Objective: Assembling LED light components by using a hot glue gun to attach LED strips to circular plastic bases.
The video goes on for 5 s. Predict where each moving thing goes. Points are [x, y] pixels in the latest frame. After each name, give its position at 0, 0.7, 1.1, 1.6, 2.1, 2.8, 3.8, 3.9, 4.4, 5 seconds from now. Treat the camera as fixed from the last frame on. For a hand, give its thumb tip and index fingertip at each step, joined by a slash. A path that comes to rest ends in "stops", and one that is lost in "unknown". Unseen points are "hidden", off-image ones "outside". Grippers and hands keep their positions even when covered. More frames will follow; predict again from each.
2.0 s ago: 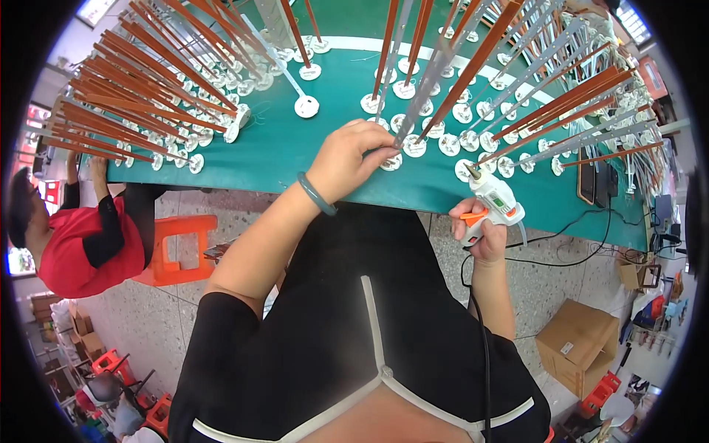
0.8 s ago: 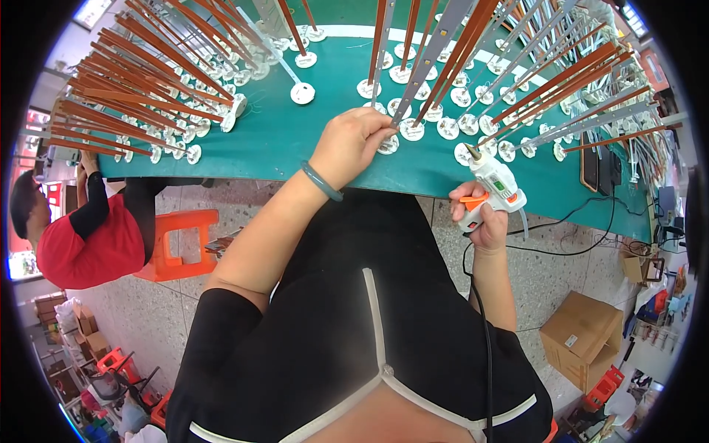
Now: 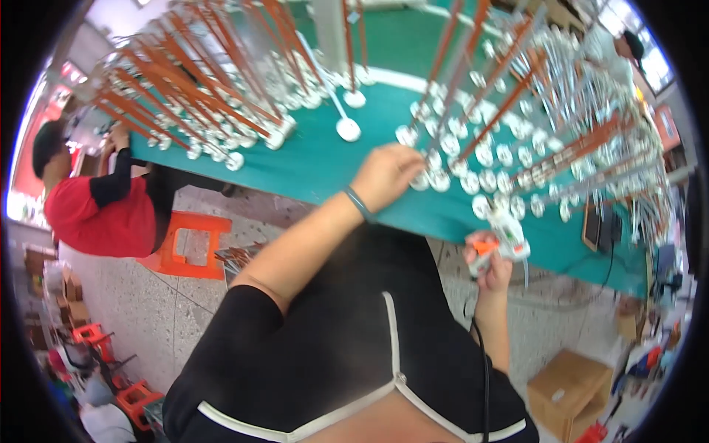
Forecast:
white hot glue gun: [505, 231] [508, 231] [518, 240] [538, 251] [539, 248] [541, 246] [479, 252] [475, 244] [429, 203] [546, 263]
LED strip on round white base: [326, 83] [326, 83] [326, 83] [326, 83] [326, 83] [326, 83] [317, 142] [314, 136] [357, 184] [357, 163]
LED strip on round white base: [452, 94] [466, 102] stops
left hand: [422, 169]/[422, 163] [400, 151]/[397, 126] [400, 36]/[384, 4] [430, 1]/outside [420, 3]/outside [347, 98]/[346, 85] [317, 190]/[321, 169] [314, 190]/[316, 167] [346, 264]/[349, 258] [320, 228]/[321, 213]
right hand: [495, 253]/[484, 240] [499, 251]/[491, 238] [509, 254]/[497, 245] [525, 261]/[518, 252] [528, 256]/[520, 250] [532, 260]/[525, 251] [490, 271]/[456, 249] [456, 269]/[446, 249] [391, 239]/[410, 219] [551, 269]/[538, 251]

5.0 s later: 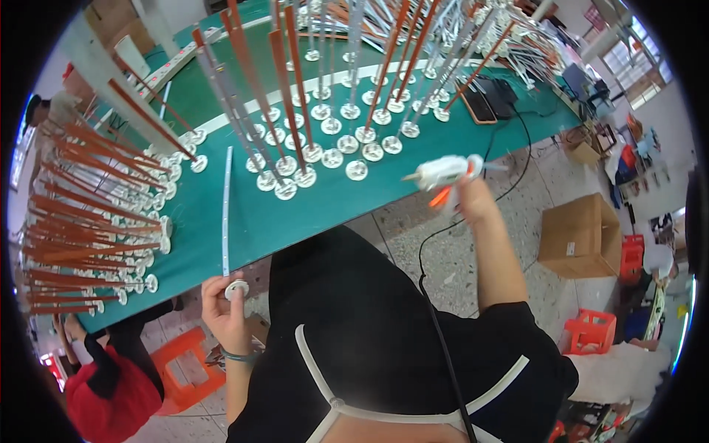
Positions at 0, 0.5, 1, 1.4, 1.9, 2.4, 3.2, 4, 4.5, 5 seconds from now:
white hot glue gun: [445, 173] [464, 163] [458, 154] stops
LED strip on round white base: [226, 219] [210, 232] [213, 279] [334, 300] [355, 229] [360, 231] [363, 204] [376, 203] [383, 201] [386, 181]
left hand: [240, 290]/[230, 279] [210, 309]/[198, 296] [176, 376]/[166, 372] [251, 365]/[249, 367] [278, 278]/[282, 249] [293, 289]/[280, 258] [295, 288]/[283, 255] [300, 286]/[288, 255] stops
right hand: [458, 172]/[437, 166] [461, 148]/[481, 152] [461, 131]/[475, 135] [330, 346]/[265, 301] [297, 265]/[292, 256] [312, 252]/[310, 248] [312, 250]/[317, 255] [312, 249]/[321, 253] [311, 250]/[318, 253] [320, 254]/[315, 248]

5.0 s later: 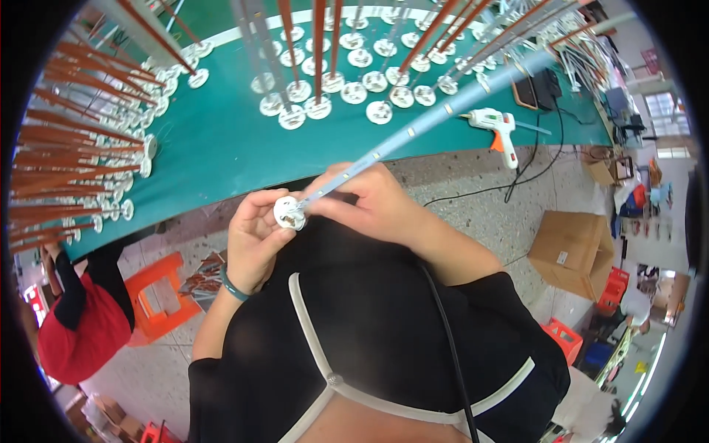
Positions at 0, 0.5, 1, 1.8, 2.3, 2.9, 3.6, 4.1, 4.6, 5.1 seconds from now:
white hot glue gun: [495, 124] [496, 118] [405, 171] [359, 176] stops
LED strip on round white base: [415, 130] [354, 63] [273, 80] [286, 74] [273, 82] [228, 126] [218, 135] [219, 135] [218, 134] [223, 128]
left hand: [292, 231]/[282, 192] [273, 219]/[267, 178] [271, 214]/[257, 183] [268, 222]/[251, 185] [266, 220]/[252, 181] [245, 218]/[260, 174] [242, 222]/[270, 175] [243, 221]/[268, 173] [245, 219]/[261, 172] [246, 221]/[261, 171]
right hand: [321, 200]/[316, 191] [496, 148]/[505, 135] [409, 202]/[401, 153] [373, 198]/[369, 173] [370, 201]/[367, 173] [369, 204]/[368, 175] [371, 206]/[370, 176] [373, 207]/[372, 176] [366, 207]/[370, 181] [364, 207]/[369, 179]

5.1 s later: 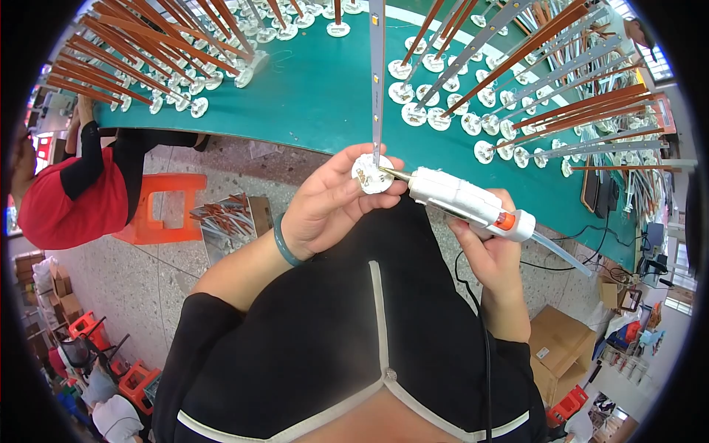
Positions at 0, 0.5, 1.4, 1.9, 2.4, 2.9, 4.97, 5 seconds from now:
white hot glue gun: [463, 199] [459, 202] [520, 195] [533, 196] [525, 190] [510, 195] [405, 142] [403, 140]
LED strip on round white base: [378, 84] [389, 75] outside [416, 4] outside hidden [395, 13] [395, 13]
LED strip on round white base: [338, 12] [338, 12] [338, 12] [338, 12] [338, 12] hidden [350, 41] [351, 42]
left hand: [356, 178]/[381, 142] [359, 175]/[375, 139] [370, 62]/[362, 44] [389, 46]/[375, 32] [389, 51]/[380, 31] [318, 29]/[317, 29] [337, 85]/[339, 80] [338, 87]/[340, 81]
right hand: [451, 224]/[467, 204] [445, 227]/[453, 194] [496, 212]/[495, 194] [510, 209]/[510, 195] [503, 206]/[501, 189] [486, 207]/[488, 185] [408, 172]/[408, 145] [405, 169]/[406, 143]

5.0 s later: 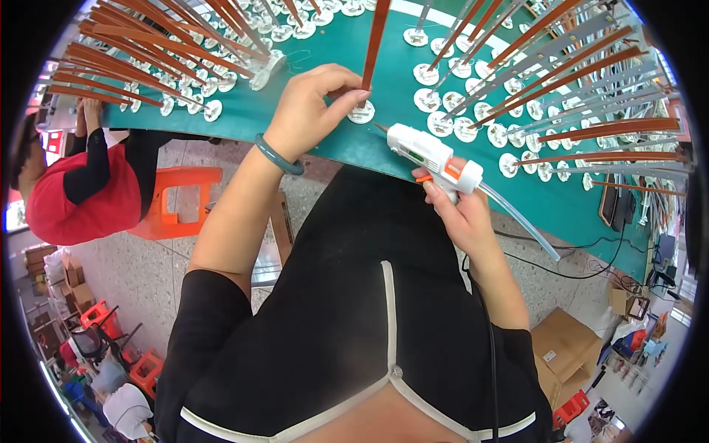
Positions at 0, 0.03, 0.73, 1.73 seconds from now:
white hot glue gun: [430, 155] [428, 153] [416, 136] [417, 134]
right hand: [433, 186]/[433, 157] [429, 183]/[431, 155] [417, 163]/[417, 153] [413, 160]/[417, 159]

